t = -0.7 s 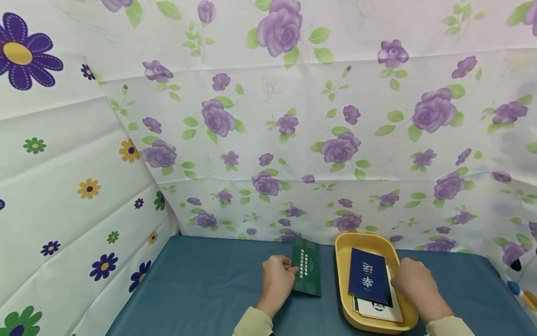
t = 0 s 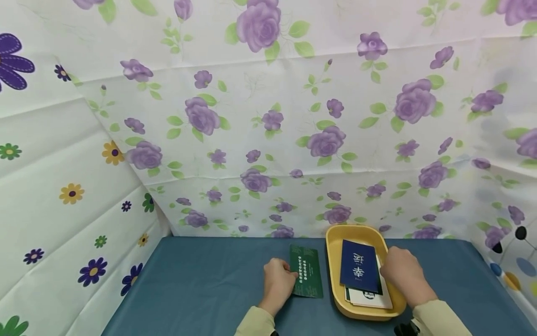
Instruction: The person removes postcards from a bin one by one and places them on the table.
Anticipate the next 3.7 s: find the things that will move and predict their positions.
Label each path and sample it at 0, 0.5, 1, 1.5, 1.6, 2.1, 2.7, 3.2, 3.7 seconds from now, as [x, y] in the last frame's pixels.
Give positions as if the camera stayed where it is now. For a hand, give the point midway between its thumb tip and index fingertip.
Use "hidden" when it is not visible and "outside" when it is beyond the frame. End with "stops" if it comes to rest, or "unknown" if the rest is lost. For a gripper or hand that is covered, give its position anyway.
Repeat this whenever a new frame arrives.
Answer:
left hand: [292, 270] [290, 273] [290, 270] [320, 246] [329, 248] [357, 261] [354, 272] [351, 274] [352, 277]

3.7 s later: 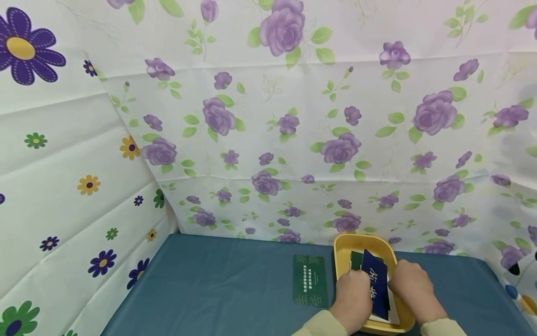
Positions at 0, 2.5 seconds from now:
navy blue postcard: [374, 283] [293, 261]
left hand: [360, 287] [278, 262]

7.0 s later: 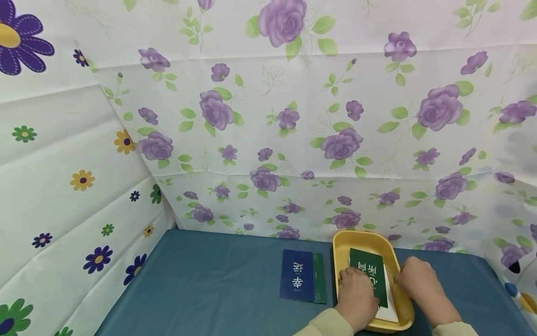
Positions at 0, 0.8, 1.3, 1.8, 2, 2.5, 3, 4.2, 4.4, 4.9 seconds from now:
green postcard with large white characters: [368, 275] [371, 281] [374, 282] [368, 278] [366, 273] [348, 257] [323, 240] [282, 246] [284, 253] [286, 263]
left hand: [361, 282] [355, 285] [357, 286] [351, 279] [349, 278] [333, 257] [310, 243] [270, 249] [270, 254] [272, 263]

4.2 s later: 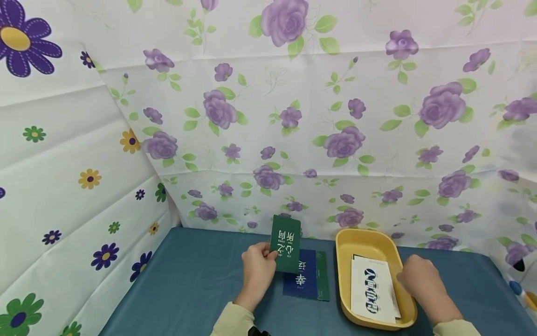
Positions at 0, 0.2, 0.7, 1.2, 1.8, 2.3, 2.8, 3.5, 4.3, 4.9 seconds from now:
green postcard with large white characters: [285, 244] [287, 250] [289, 261] [292, 266] [291, 269] stops
left hand: [273, 247] [273, 252] [275, 261] [278, 266] [274, 271] [275, 273] [297, 250] [359, 265] [364, 281] [368, 296]

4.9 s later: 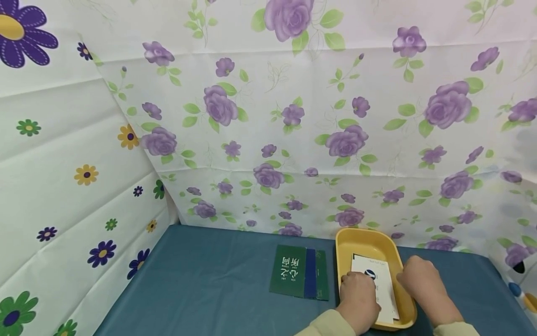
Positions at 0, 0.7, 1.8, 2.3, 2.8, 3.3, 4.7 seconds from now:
white postcard with blue lettering: [374, 287] [376, 290] [375, 286] [371, 280] [368, 274] [356, 262] [300, 243]
left hand: [367, 296] [357, 278] [359, 277] [355, 273] [352, 267] [340, 255] [286, 239]

